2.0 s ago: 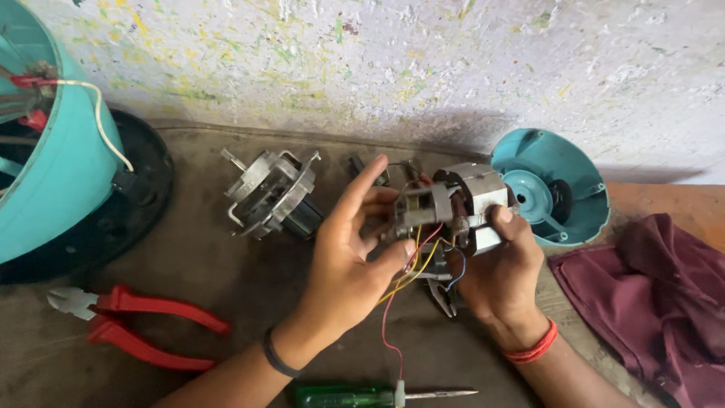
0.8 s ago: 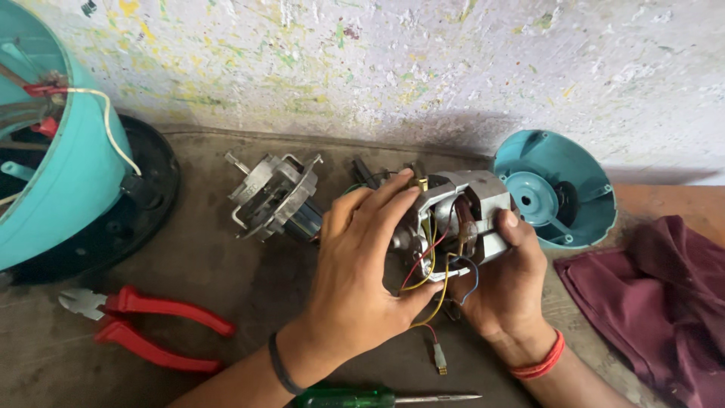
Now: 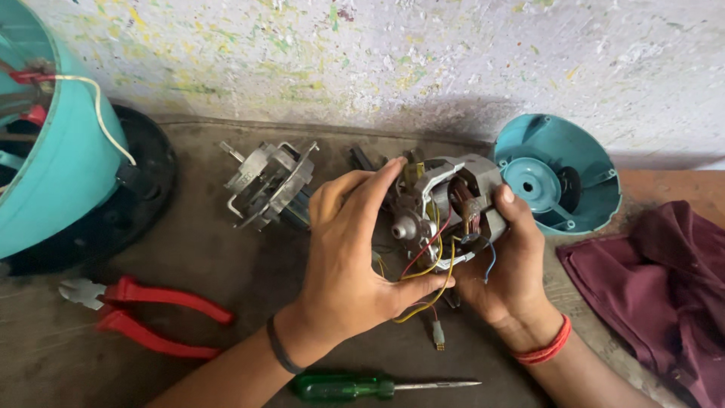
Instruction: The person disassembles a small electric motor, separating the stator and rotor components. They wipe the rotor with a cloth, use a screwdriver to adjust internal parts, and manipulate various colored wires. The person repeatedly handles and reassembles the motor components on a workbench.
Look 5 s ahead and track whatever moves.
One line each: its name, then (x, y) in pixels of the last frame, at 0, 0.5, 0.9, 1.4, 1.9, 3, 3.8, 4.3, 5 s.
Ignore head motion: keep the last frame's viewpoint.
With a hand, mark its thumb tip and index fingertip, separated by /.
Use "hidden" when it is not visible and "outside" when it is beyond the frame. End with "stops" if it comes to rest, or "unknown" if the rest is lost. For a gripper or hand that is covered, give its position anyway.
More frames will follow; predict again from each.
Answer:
grey motor stator with colored wires: (472, 202) (470, 203) (471, 202) (469, 204) (487, 217) (496, 261) (505, 242) (491, 249) (501, 284)
metal motor end bracket with brush holders: (423, 218) (421, 220) (423, 219) (423, 223) (426, 223) (435, 246) (428, 233) (433, 238) (445, 261)
left hand: (452, 279)/(394, 162) (454, 284)/(394, 162) (449, 282)/(403, 165) (439, 281)/(408, 166) (429, 262)/(413, 178) (438, 274)/(424, 227) (435, 276)/(418, 195) (441, 272)/(424, 209) (449, 282)/(436, 243)
right hand: (505, 187)/(459, 171) (497, 184)/(451, 178) (498, 186)/(454, 176) (498, 190)/(453, 175) (508, 249)/(478, 187) (502, 327)/(516, 208) (519, 300)/(523, 201) (504, 310)/(513, 204) (497, 345)/(537, 233)

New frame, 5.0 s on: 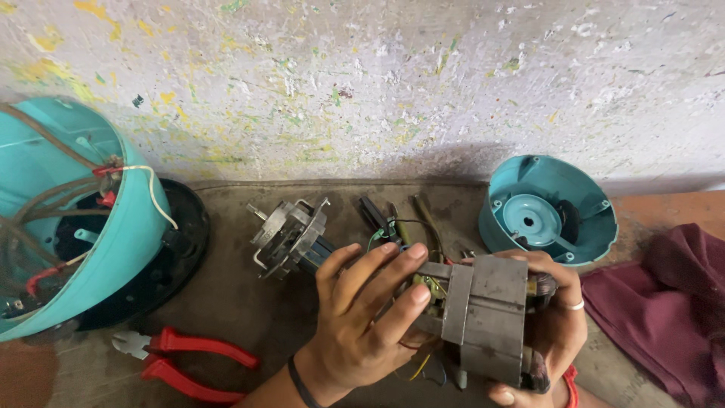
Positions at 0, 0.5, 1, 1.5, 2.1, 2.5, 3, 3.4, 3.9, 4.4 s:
grey motor stator with colored wires: (496, 318) (495, 332) (496, 320) (510, 260) (496, 256) (512, 248) (632, 250) (522, 259) (609, 272) (475, 248)
metal motor end bracket with brush holders: (438, 300) (436, 303) (438, 302) (426, 282) (417, 277) (412, 277) (403, 256) (411, 283) (410, 310) hidden
left hand: (449, 319)/(422, 287) (447, 323)/(418, 289) (449, 322)/(422, 287) (439, 332)/(399, 231) (453, 342)/(387, 221) (448, 325)/(386, 219) (427, 297)/(381, 207) (427, 319)/(396, 217) (439, 347)/(451, 295) (366, 375)/(369, 380)
right hand: (496, 379)/(527, 268) (493, 400)/(530, 275) (493, 381)/(528, 270) (532, 290)/(507, 229) (517, 281)/(492, 222) (533, 270)/(507, 208) (651, 300)/(618, 216) (530, 302)/(554, 218) (582, 328)/(657, 248) (464, 281)/(513, 217)

